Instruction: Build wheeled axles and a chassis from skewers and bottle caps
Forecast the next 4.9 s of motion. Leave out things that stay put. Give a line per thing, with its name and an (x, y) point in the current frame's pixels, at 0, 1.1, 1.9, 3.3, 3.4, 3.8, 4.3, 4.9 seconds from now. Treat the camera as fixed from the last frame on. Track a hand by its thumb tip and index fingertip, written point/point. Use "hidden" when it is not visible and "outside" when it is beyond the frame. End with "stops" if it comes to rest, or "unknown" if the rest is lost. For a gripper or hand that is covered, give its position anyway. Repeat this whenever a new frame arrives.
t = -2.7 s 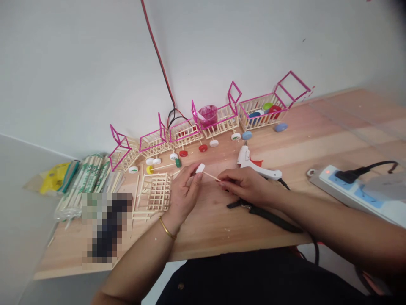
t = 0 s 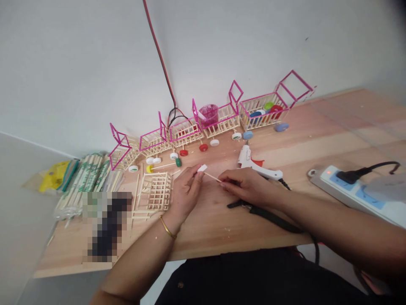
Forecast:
white bottle cap: (202, 169) (202, 170) (202, 170) (202, 168) (202, 169) (205, 173) (212, 177) (214, 179)
wooden skewer: (214, 177) (215, 178) (215, 178) (215, 176) (216, 176) (231, 180) (233, 201) (243, 185)
left hand: (202, 175)/(205, 166) (205, 176)/(205, 167) (204, 176)/(205, 167) (200, 172)/(203, 161) (199, 171)/(203, 161) (202, 171)/(208, 165) (208, 175)/(214, 171) (212, 178)/(216, 174)

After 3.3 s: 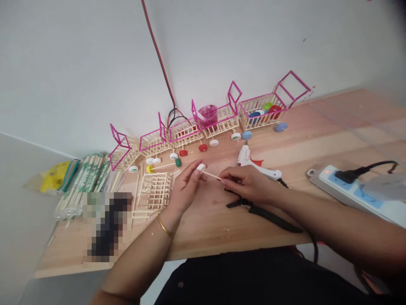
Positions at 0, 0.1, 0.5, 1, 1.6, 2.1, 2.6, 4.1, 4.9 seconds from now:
white bottle cap: (201, 168) (201, 169) (205, 173) (211, 177) (214, 179) (214, 179) (216, 181) stops
wooden skewer: (214, 176) (215, 176) (230, 180) (232, 201) (242, 185) (242, 181) (242, 181) (243, 174) (242, 173)
left hand: (199, 172)/(202, 161) (198, 171)/(203, 161) (201, 171)/(207, 165) (208, 175)/(214, 171) (211, 178)/(215, 173) (212, 179)/(214, 174) (215, 180)/(215, 176) (215, 180)/(219, 175) (217, 181)/(219, 176)

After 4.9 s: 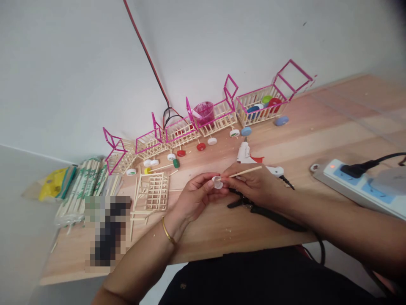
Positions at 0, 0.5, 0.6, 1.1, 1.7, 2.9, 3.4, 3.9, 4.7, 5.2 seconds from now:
white bottle cap: (218, 182) (219, 185) (219, 185) (206, 176) (217, 181) (216, 179) (215, 180) (217, 182) stops
wooden skewer: (241, 173) (239, 182) (238, 178) (224, 172) (210, 180) (209, 179) (209, 179) (211, 182) stops
left hand: (216, 183)/(218, 177) (217, 185)/(219, 179) (217, 183)/(219, 179) (211, 182)/(206, 172) (220, 189)/(216, 177) (219, 185)/(214, 176) (219, 187)/(214, 173) (220, 190)/(219, 178) stops
right hand: (224, 180)/(223, 185) (223, 187)/(220, 190) (222, 184)/(220, 187) (235, 168)/(234, 165) (225, 184)/(223, 184) (221, 183)/(219, 181) (220, 184)/(216, 181) (221, 184)/(218, 184) (221, 183)/(218, 184) (221, 183)/(219, 188)

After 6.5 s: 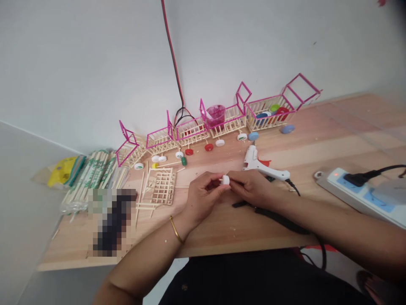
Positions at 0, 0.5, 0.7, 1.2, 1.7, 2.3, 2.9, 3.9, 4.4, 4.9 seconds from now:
white bottle cap: (226, 180) (226, 179) (225, 179) (225, 179) (225, 179) (223, 176) (225, 177) (226, 174) (225, 174) (219, 172)
left hand: (230, 187)/(226, 177) (229, 187)/(225, 177) (229, 186)/(226, 177) (228, 186)/(226, 175) (228, 186)/(227, 176) (226, 183)/(221, 170) (227, 184)/(223, 174) (225, 181)/(227, 175) (225, 182)/(225, 173) (222, 181)/(213, 165)
right hand: (229, 182)/(232, 190) (228, 182)/(231, 189) (228, 182)/(231, 189) (228, 181)/(231, 189) (228, 181)/(234, 189) (228, 180)/(225, 181) (228, 178)/(226, 180) (228, 175)/(229, 181) (228, 176)/(227, 180) (230, 172)/(228, 176)

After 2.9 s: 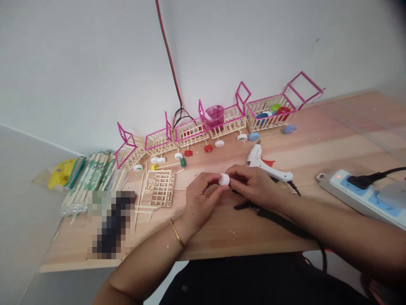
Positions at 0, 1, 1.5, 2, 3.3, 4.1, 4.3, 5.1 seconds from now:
white bottle cap: (224, 180) (225, 176) (224, 177) (217, 174) (215, 173) (225, 181) (224, 181) (221, 180)
wooden skewer: hidden hidden hidden (227, 174) (231, 189) (236, 167) (236, 168) (230, 200)
left hand: (226, 187)/(222, 177) (224, 184)/(226, 178) (224, 185)/(223, 176) (220, 183)/(212, 167) (218, 177)/(217, 168) (229, 190)/(228, 174) (229, 189)/(228, 174) (222, 181)/(223, 173)
right hand: (228, 181)/(225, 183) (227, 177)/(228, 184) (228, 179)/(226, 183) (229, 175)/(227, 179) (227, 186)/(220, 179) (232, 176)/(227, 177) (231, 176)/(227, 178) (230, 193)/(220, 191)

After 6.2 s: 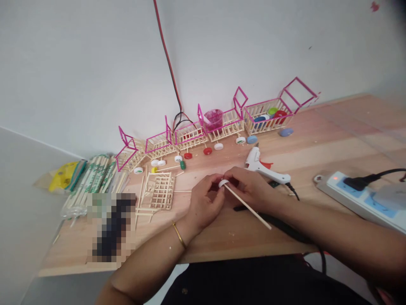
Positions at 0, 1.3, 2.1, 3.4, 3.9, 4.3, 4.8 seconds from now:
wooden skewer: (247, 207) (232, 217) (216, 167) (238, 184) (238, 184) (242, 188) (246, 188)

